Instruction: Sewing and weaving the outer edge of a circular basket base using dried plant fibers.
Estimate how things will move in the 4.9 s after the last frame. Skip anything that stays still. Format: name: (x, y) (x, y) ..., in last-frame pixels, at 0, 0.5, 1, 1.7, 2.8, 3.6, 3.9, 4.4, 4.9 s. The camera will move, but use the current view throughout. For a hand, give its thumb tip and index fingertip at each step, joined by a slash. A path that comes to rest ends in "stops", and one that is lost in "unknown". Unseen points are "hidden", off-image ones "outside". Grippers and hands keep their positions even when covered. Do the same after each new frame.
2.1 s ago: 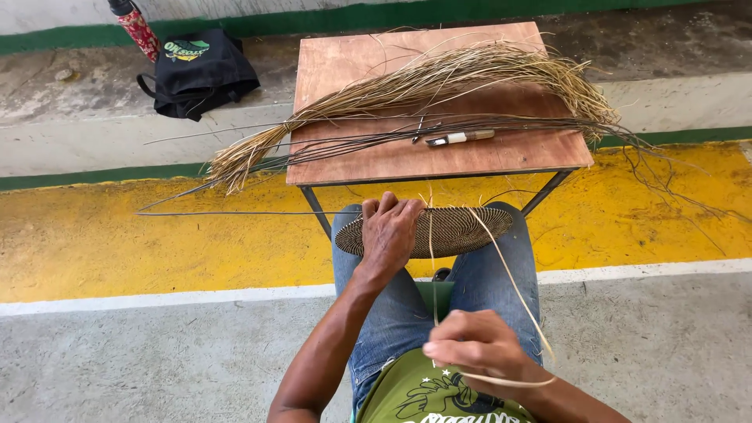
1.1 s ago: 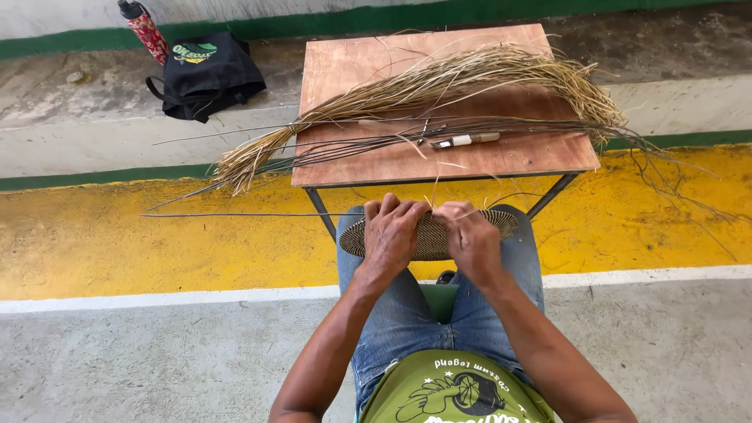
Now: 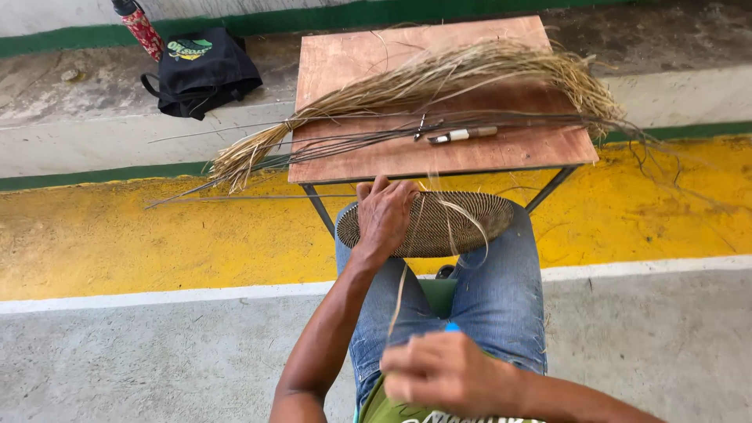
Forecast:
pale fiber weaving strand: (397, 303) (434, 214) (432, 220) (427, 207) (457, 190) (417, 247) (447, 142) (417, 237) (424, 321)
left hand: (418, 195)/(415, 192) (417, 206)/(414, 202) (419, 206)/(416, 201) (412, 214)/(416, 205) (416, 199)/(414, 193) stops
right hand: (403, 387)/(398, 385) (428, 189)/(425, 176) (434, 192)/(431, 185) (428, 197)/(430, 197) (429, 213)/(428, 198) (417, 300)/(404, 305) (436, 269)/(430, 239) (426, 267)/(416, 262) (428, 304)/(420, 298)

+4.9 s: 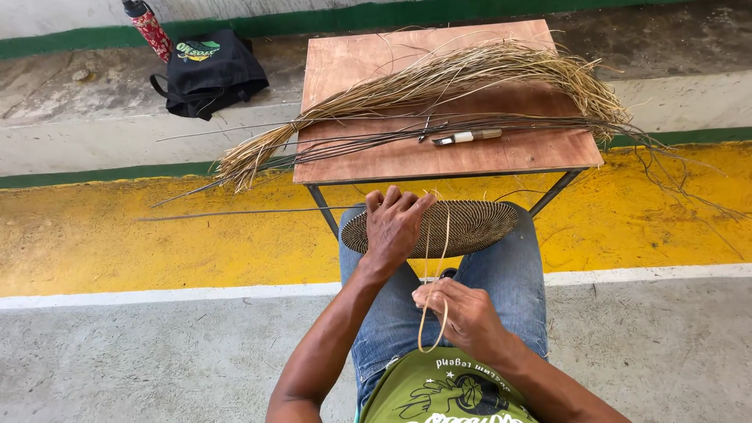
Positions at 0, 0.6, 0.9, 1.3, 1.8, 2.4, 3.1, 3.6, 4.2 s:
pale fiber weaving strand: (428, 323) (414, 127) (422, 171) (435, 151) (435, 159) (420, 298) (429, 201) stops
left hand: (424, 206)/(432, 195) (416, 204)/(429, 191) (417, 209)/(427, 191) (420, 204)/(426, 188) (412, 207)/(432, 184) (413, 202)/(430, 188) (416, 216)/(417, 205) (416, 219)/(415, 206) (421, 204)/(414, 201)
right hand: (431, 307)/(423, 300) (451, 238)/(454, 218) (431, 207)/(434, 199) (433, 183)/(435, 178) (432, 207)/(431, 199) (428, 290)/(419, 287) (432, 194)/(430, 191) (429, 204)/(427, 202) (432, 218)/(430, 208)

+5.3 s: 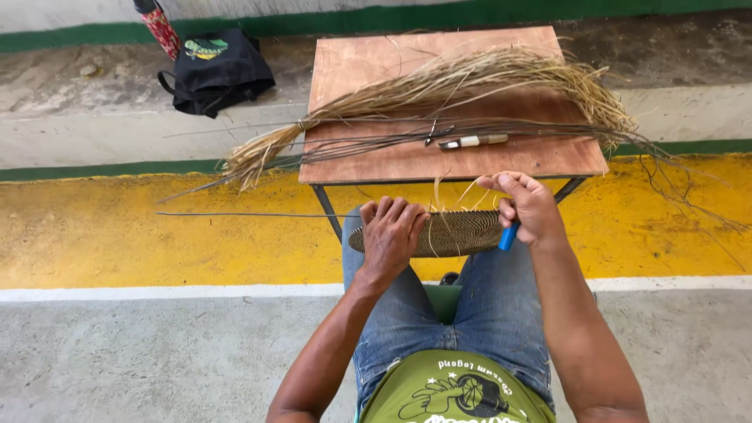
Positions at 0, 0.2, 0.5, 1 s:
pale fiber weaving strand: (468, 190) (461, 186) (456, 198) (476, 242)
blue-handled awl: (509, 235) (513, 237) (512, 245) (511, 261)
right hand: (504, 177)/(495, 183) (481, 186)/(475, 179) (470, 200)/(462, 188) (494, 222)/(479, 209)

